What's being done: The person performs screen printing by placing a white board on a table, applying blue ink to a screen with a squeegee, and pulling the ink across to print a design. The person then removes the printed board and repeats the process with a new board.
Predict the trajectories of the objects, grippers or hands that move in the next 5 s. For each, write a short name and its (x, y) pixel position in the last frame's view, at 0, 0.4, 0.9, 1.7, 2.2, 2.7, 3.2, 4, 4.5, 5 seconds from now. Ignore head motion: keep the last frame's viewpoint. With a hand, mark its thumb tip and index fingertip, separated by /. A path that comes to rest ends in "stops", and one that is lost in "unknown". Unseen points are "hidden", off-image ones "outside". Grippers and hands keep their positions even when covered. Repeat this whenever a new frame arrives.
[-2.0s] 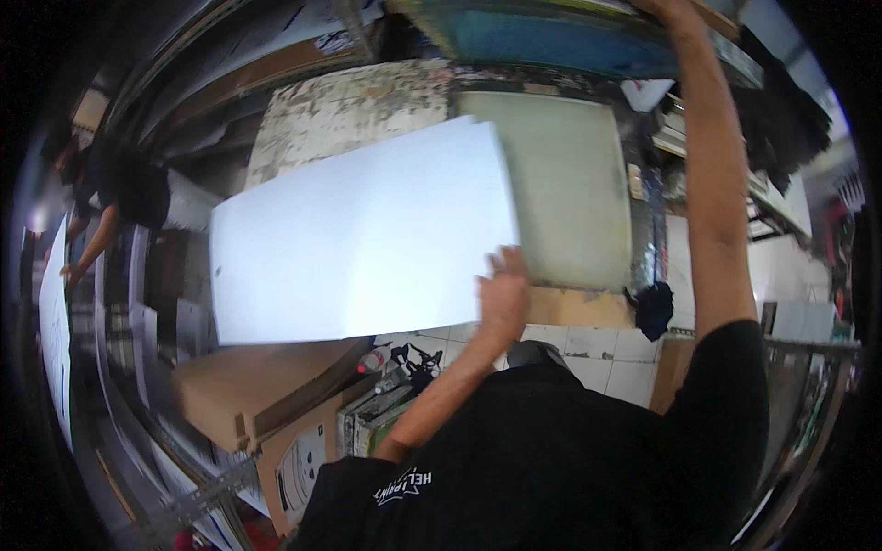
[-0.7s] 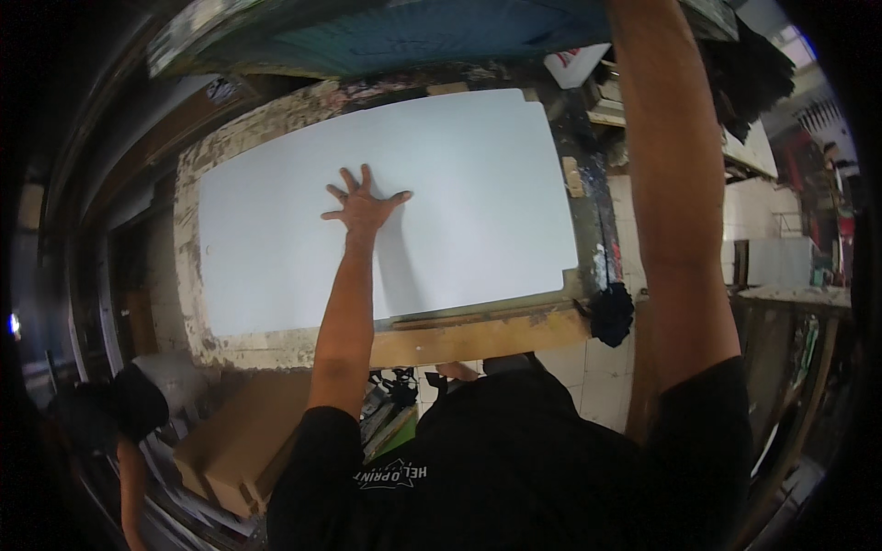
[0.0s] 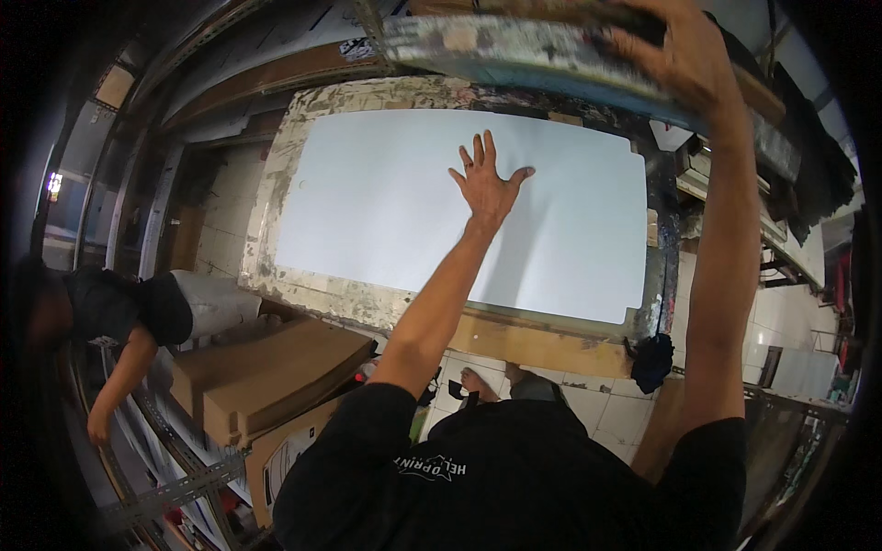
screen printing frame with blue mesh: (579, 66) (562, 192) (559, 202) (549, 216) (549, 204) (557, 210) (570, 200) hidden hidden (596, 52)
wooden squeegee: (648, 39) (586, 242) (560, 274) (568, 142) (569, 101) (570, 158) (585, 273) hidden hidden outside
white board with brown back: (466, 209) (380, 201) stops
white board with brown back: hidden hidden hidden hidden hidden hidden hidden (263, 364) (230, 348) (201, 333)
left hand: (529, 176)/(481, 136) (476, 272)/(438, 234) (468, 313)/(446, 283) (471, 318)/(442, 289) (471, 315)/(439, 288) (464, 319)/(435, 290) (472, 282)/(426, 249) (248, 396)/(222, 404) (246, 365)/(239, 361) (216, 401)/(203, 393)
right hand: (614, 38)/(622, 11) (576, 240)/(571, 213) (551, 288)/(547, 251) (559, 151)/(554, 118) (560, 104)/(551, 79) (560, 159)/(548, 141) (568, 280)/(564, 245) unknown

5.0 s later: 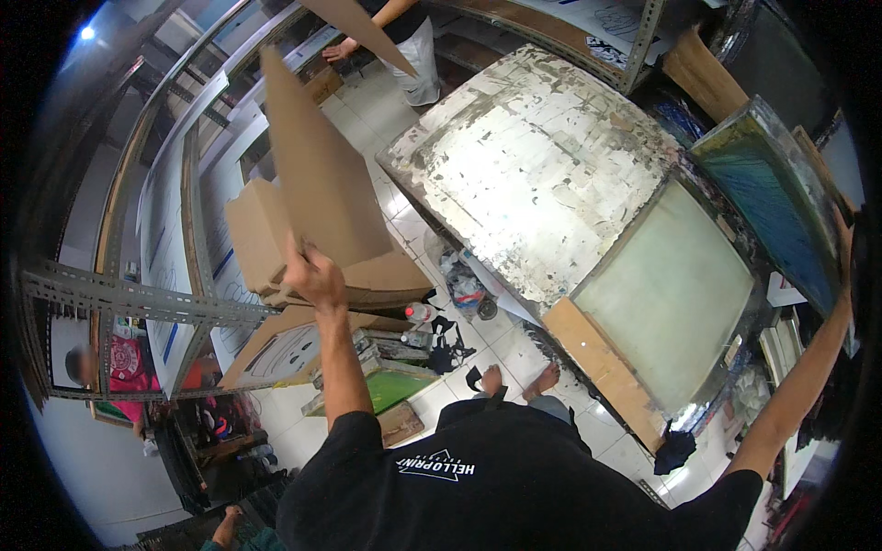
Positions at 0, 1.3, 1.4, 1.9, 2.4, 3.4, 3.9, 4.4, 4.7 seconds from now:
screen printing frame with blue mesh: (779, 200) (794, 216) (795, 214) (797, 214) (790, 210) (727, 280) (687, 286) (683, 294) (677, 290)
wooden squeegee: (827, 179) hidden hidden hidden hidden (726, 327) (661, 340) (701, 279) (717, 240)
white board with brown back: (320, 172) (614, 264) (623, 254) (634, 245) (634, 249) (574, 182) stops
left hand: (308, 243)/(299, 225) (611, 248)/(594, 196) (619, 235)/(602, 185) (628, 219)/(618, 171) (634, 225)/(624, 177) (637, 294)/(624, 249) (574, 319)/(573, 286) (578, 327)/(575, 288) (577, 329)/(573, 289)
right hand: (834, 204)/(842, 194) (823, 175)/(835, 174) (821, 175)/(833, 175) (827, 170)/(835, 177) (826, 167)/(832, 175) (719, 322)/(727, 303) (645, 347)/(663, 315) (688, 282)/(704, 254) (706, 241)/(719, 214)

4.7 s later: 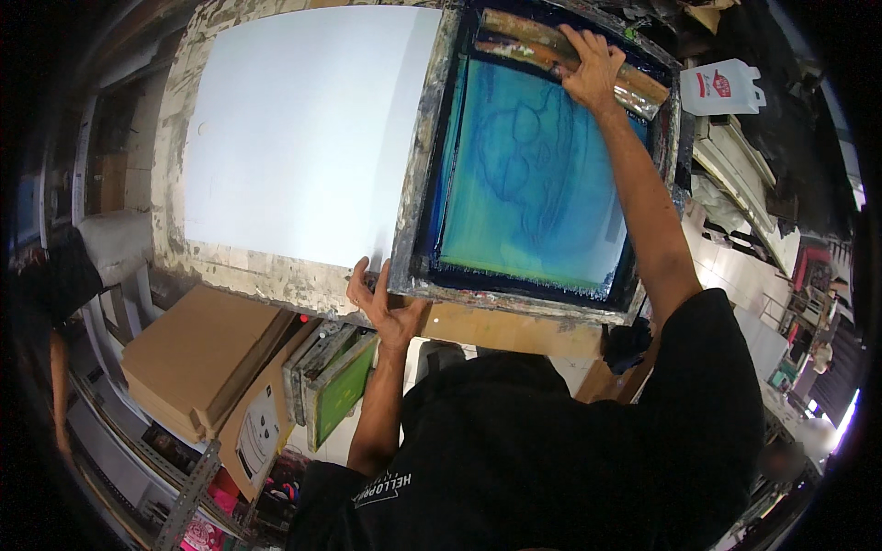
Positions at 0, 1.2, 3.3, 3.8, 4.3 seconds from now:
screen printing frame with blue mesh: (537, 165) (555, 165) hidden outside (712, 3)
wooden squeegee: (575, 61) (577, 151) hidden hidden hidden
white board with brown back: hidden hidden (188, 313) (217, 210) (353, 192)
left hand: (427, 292)/(389, 261) (423, 284)/(382, 252) (178, 376)/(167, 372) (301, 371)/(275, 356) (566, 356)/(575, 298)
right hand: (558, 67)/(560, 26) (560, 149)/(550, 124) unknown

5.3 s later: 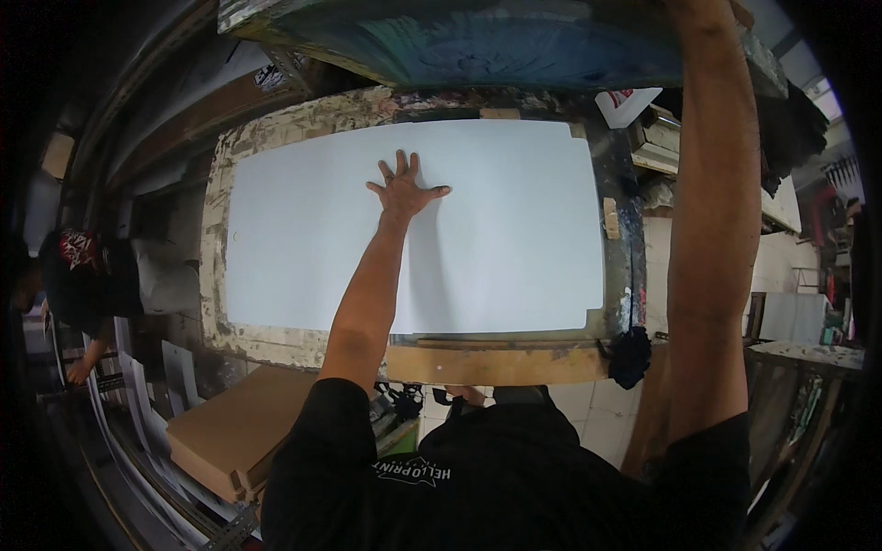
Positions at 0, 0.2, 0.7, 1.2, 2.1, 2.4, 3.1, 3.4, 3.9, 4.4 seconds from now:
screen printing frame with blue mesh: (503, 44) (504, 44) (514, 48) (495, 192) (505, 215) (502, 210) (499, 210) (502, 216) stops
wooden squeegee: hidden hidden hidden (560, 147) (518, 246) (511, 179) (501, 91) (504, 107) (526, 222) (557, 231)
white board with brown back: (416, 227) (418, 227) (422, 227) (318, 234) stops
right hand: outside outside outside (533, 165)/(533, 113) (511, 259)/(500, 222) (504, 194)/(494, 156) (492, 100)/(477, 72) (493, 111)/(478, 94) (512, 229)/(493, 206) (527, 260)/(525, 194)

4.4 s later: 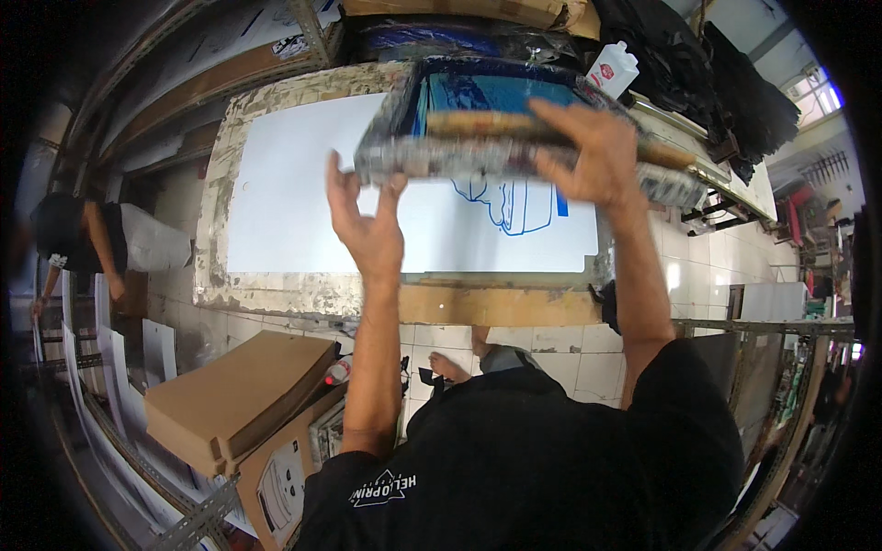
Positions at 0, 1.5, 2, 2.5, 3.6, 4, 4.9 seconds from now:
screen printing frame with blue mesh: (517, 124) hidden hidden (502, 17) (540, 13) (521, 9) (529, 15)
wooden squeegee: (558, 132) hidden hidden outside hidden hidden hidden
white board with brown back: hidden (234, 391) (224, 384) (195, 384) (389, 261) (404, 209) (421, 191)
left hand: (400, 183)/(338, 158) (216, 417)/(198, 420) (218, 406)/(203, 402) (189, 434)/(175, 432) (419, 235)/(375, 205) (428, 173)/(387, 146) (449, 152)/(413, 122)

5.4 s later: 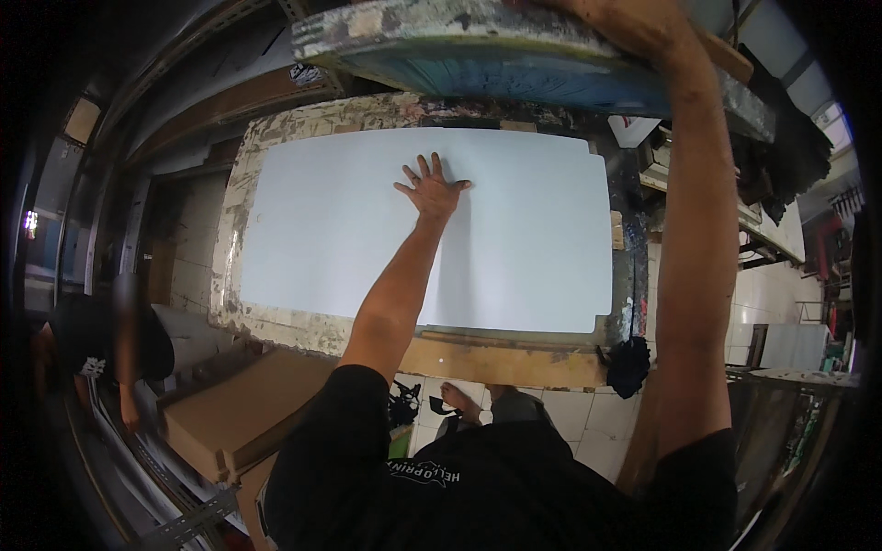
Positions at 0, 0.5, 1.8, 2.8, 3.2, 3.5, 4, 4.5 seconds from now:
screen printing frame with blue mesh: (531, 66) (517, 205) (514, 223) (518, 223) (516, 217) (516, 197) (518, 77) (539, 61)
wooden squeegee: (675, 30) (550, 259) (521, 143) (525, 161) (540, 288) (566, 207) (587, 57) outside
white board with brown back: (427, 227) (335, 226) stops
left hand: (469, 183)/(432, 154) (422, 290)/(381, 262) (431, 344)/(402, 317) (428, 344)/(398, 322) (426, 325)/(383, 300) (382, 247)/(320, 222) (230, 388)/(207, 394) (223, 431)/(202, 432)
right hand: outside (535, 260)/(526, 230) (514, 156)/(502, 120) (511, 163)/(495, 146) (529, 294)/(507, 266) (533, 231)/(534, 169) outside outside

